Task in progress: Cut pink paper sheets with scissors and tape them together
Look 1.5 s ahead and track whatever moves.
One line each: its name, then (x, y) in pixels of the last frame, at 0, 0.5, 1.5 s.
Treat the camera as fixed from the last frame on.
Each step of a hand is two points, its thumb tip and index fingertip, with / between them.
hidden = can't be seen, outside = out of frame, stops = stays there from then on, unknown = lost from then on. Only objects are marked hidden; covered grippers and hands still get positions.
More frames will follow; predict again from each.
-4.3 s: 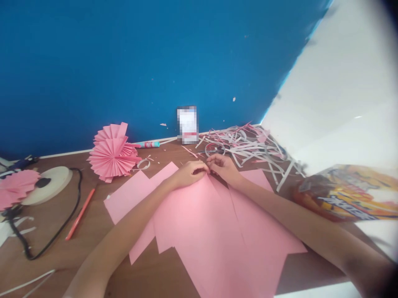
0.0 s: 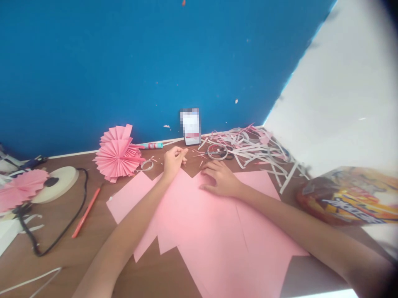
left hand: (187, 150)/(185, 154) (179, 149)/(181, 155) (178, 151)/(182, 146)

